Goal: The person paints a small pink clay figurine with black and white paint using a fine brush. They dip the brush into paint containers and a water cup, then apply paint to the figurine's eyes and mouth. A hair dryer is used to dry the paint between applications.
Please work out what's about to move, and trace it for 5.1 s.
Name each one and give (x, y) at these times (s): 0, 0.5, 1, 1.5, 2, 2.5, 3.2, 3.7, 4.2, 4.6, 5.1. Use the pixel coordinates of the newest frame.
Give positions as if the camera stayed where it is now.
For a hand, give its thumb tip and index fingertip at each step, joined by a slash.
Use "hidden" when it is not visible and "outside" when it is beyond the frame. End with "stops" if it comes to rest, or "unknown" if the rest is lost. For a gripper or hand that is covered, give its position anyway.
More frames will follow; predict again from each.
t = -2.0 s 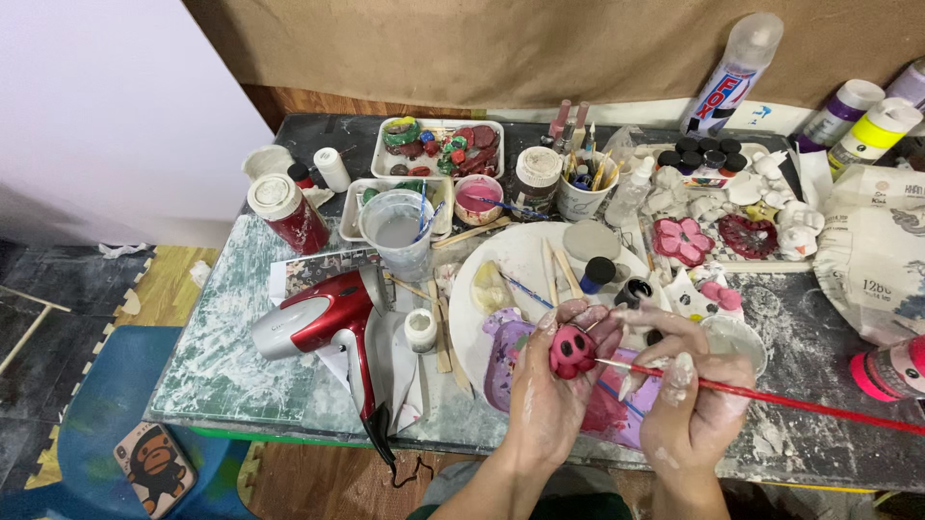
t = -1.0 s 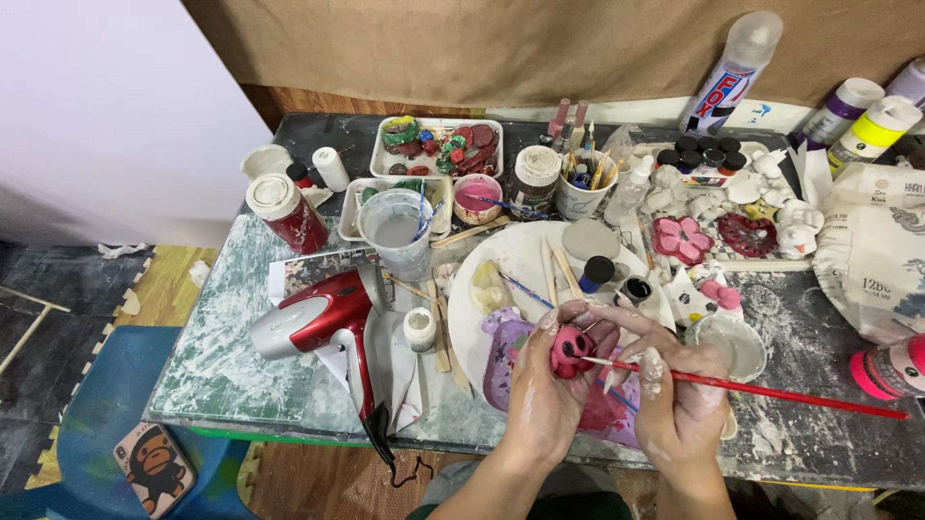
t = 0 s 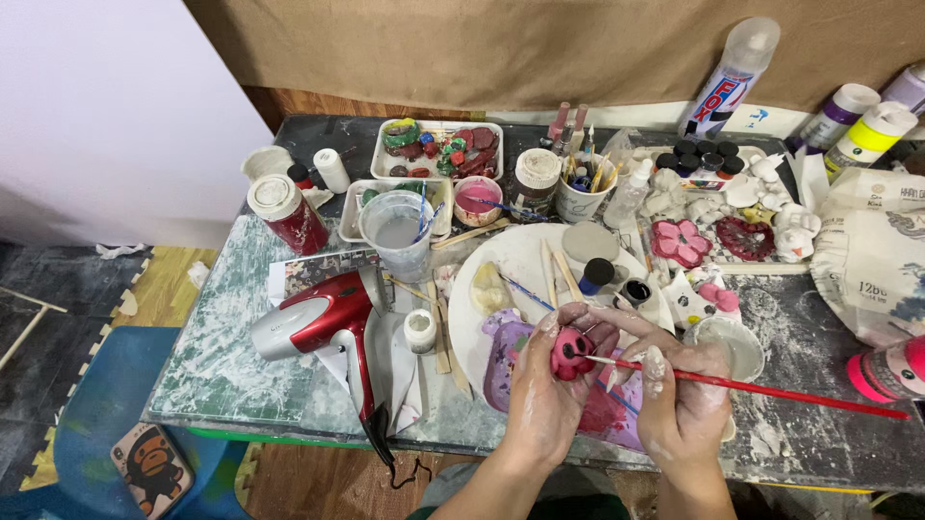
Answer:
red fine paintbrush: (746, 387) (743, 386) (746, 389) (743, 393) (787, 392) (751, 423) (737, 425) (736, 425) (738, 428) stops
left hand: (545, 321)/(579, 311) (546, 322)/(579, 312) (545, 322)/(578, 312) (545, 323)/(579, 312) (553, 313)/(594, 314) (567, 307)/(607, 318) (566, 310)/(605, 322) stops
right hand: (649, 358)/(668, 359) (650, 353)/(668, 354) (649, 359)/(669, 359) (648, 361)/(668, 359) (756, 365)/(744, 370) (681, 382)/(702, 383) (654, 375)/(677, 374) (653, 371)/(676, 375) (652, 379)/(673, 384) (657, 380)/(679, 384) (663, 381)/(685, 386)

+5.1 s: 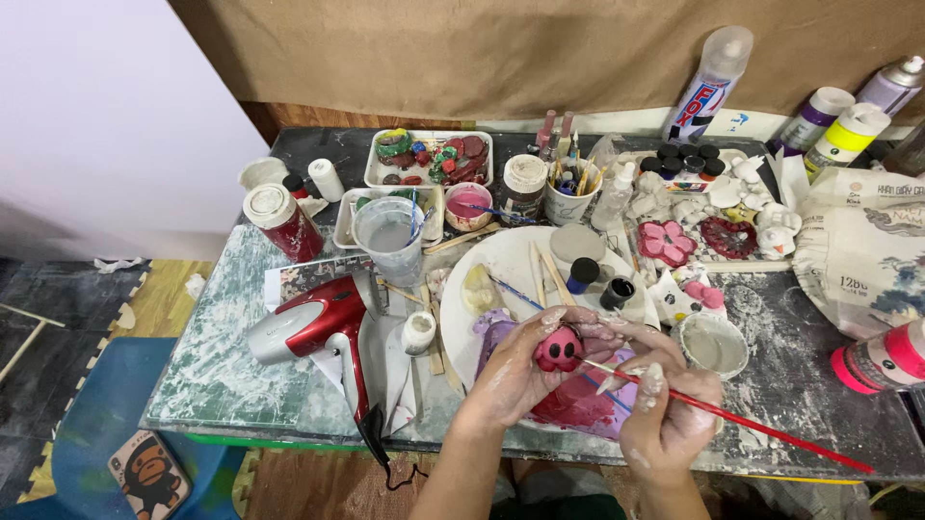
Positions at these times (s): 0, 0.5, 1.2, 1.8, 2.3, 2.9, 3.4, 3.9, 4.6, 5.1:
small pink clay figurine: (558, 350) (564, 348) (546, 335) (528, 323) (527, 324) (554, 335) stops
red fine paintbrush: (726, 415) (709, 438) (796, 375) (719, 289) (724, 286) (719, 380) (713, 381) (709, 382) (709, 389) (702, 390)
left hand: (551, 310)/(591, 318) (556, 314)/(589, 311) (535, 302)/(577, 303) (515, 289)/(551, 291) (513, 290)/(549, 292) (543, 303)/(577, 297) stops
right hand: (648, 370)/(669, 374) (641, 379)/(657, 383) (768, 348)/(769, 357) (672, 284)/(681, 282) (677, 278)/(684, 281) (638, 348)/(654, 341) (633, 354)/(649, 354) (630, 350)/(646, 349) (625, 350)/(633, 356) (620, 349)/(615, 364)

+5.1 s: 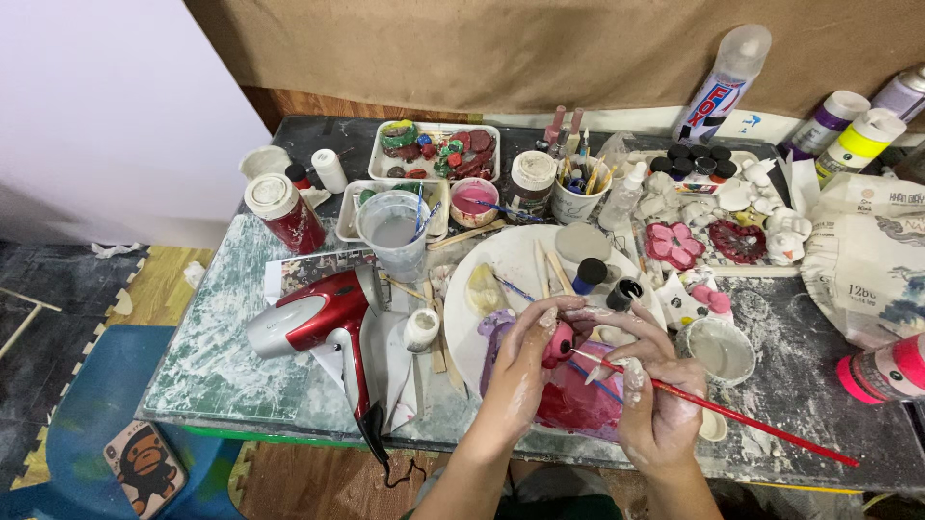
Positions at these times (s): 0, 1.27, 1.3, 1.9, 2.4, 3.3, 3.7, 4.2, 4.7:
red fine paintbrush: (713, 406) (728, 409) (728, 409) (725, 408) (717, 409) (718, 414) (716, 414) (752, 419) (724, 421)
right hand: (628, 360)/(622, 375) (641, 364)/(655, 368) (642, 363)/(656, 367) (636, 359)/(626, 381) (630, 366)/(645, 369) (630, 368)/(636, 374) (630, 369)/(646, 371) (672, 377)/(687, 373) (641, 377)/(660, 381)

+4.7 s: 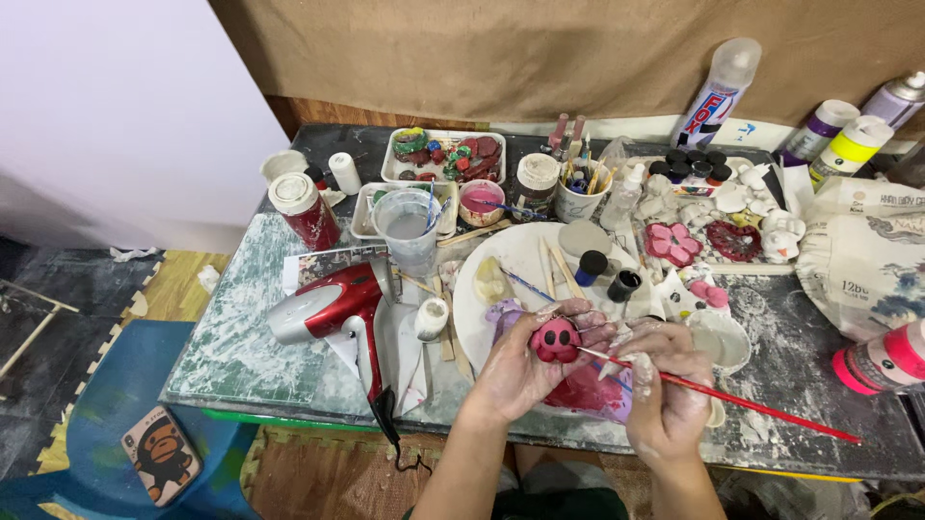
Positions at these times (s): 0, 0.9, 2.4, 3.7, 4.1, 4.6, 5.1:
small pink clay figurine: (555, 341) (552, 353) (477, 327) (416, 323) (377, 336) (232, 389) (214, 391)
red fine paintbrush: (717, 394) (721, 417) (771, 383) (636, 309) (545, 306) stops
red and silver hair dryer: (344, 306) (344, 306) (344, 306) (344, 306) (344, 306) (344, 306) (332, 272)
left hand: (539, 310)/(585, 305) (541, 322)/(585, 318) (458, 306)/(489, 289) (394, 309)/(419, 290) (353, 323)/(382, 299) (195, 388)/(223, 350) (173, 392)/(200, 350)
right hand: (639, 358)/(658, 359) (633, 374)/(650, 374) (746, 362)/(748, 358) (654, 332)/(654, 320) (672, 368)/(669, 353) (341, 362)/(375, 305) (340, 338)/(381, 284)

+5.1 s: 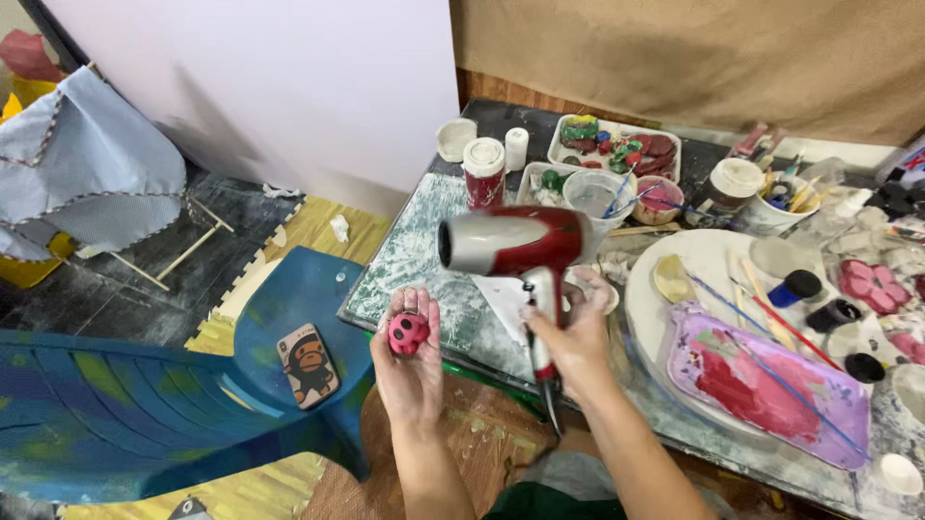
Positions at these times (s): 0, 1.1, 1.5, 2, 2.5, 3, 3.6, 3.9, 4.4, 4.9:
small pink clay figurine: (408, 332) (624, 346) (621, 349) (629, 357) (621, 362) (634, 357) (625, 361) (621, 358) (635, 359) (624, 360)
red and silver hair dryer: (523, 253) (843, 353) (792, 365) (848, 375) (767, 382) (821, 349) (777, 365) (774, 364) (832, 361) (777, 365)
left hand: (380, 324)/(401, 294) (606, 321)/(636, 303) (604, 326)/(632, 309) (609, 331)/(645, 314) (605, 335)/(631, 313) (613, 332)/(647, 318) (608, 336)/(636, 316) stops
right hand: (531, 315)/(572, 274) (805, 420)/(877, 407) (795, 421)/(863, 415) (835, 422)/(903, 422) (815, 419)/(886, 401) (831, 401)/(903, 390) (823, 408)/(901, 382) (831, 410)/(892, 378) (857, 404)/outside (830, 405)/(901, 374)

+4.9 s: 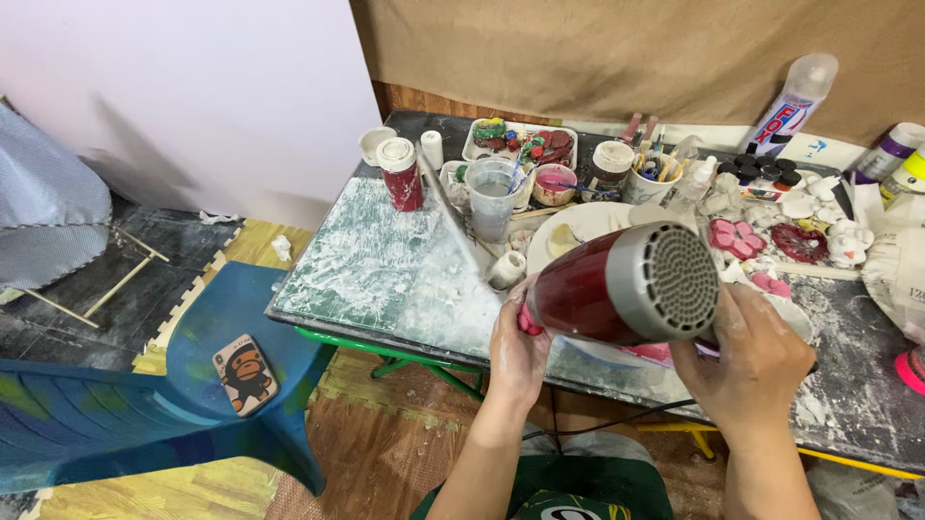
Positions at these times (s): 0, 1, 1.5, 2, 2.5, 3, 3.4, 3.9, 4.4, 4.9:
small pink clay figurine: (528, 318) (529, 314) (526, 311) (477, 300) (347, 316) (373, 306) (467, 287) (529, 280) (520, 272) (514, 269)
red fine paintbrush: hidden hidden (653, 268) (653, 268) (653, 268) (653, 268) (653, 268) (649, 284) (673, 256) (610, 154)
red and silver hair dryer: (626, 289) (664, 264) (797, 262) (704, 250) (430, 220) (419, 238) stops
left hand: (513, 295)/(538, 272) (506, 293)/(536, 276) (507, 291)/(537, 276) (460, 284)/(488, 260) (322, 309)/(337, 277) (351, 297)/(368, 272) (447, 271)/(468, 254) (512, 262)/(538, 248) (504, 255)/(529, 241) (497, 252)/(523, 240)
right hand: (679, 321)/(715, 280) (697, 315)/(736, 279) (762, 330)/(747, 306) (680, 326)/(668, 311) (447, 273)/(448, 268) (436, 277)/(456, 251) (597, 318)/(587, 301) (664, 302)/(669, 296) (680, 280)/(683, 260) (615, 175)/(595, 148)

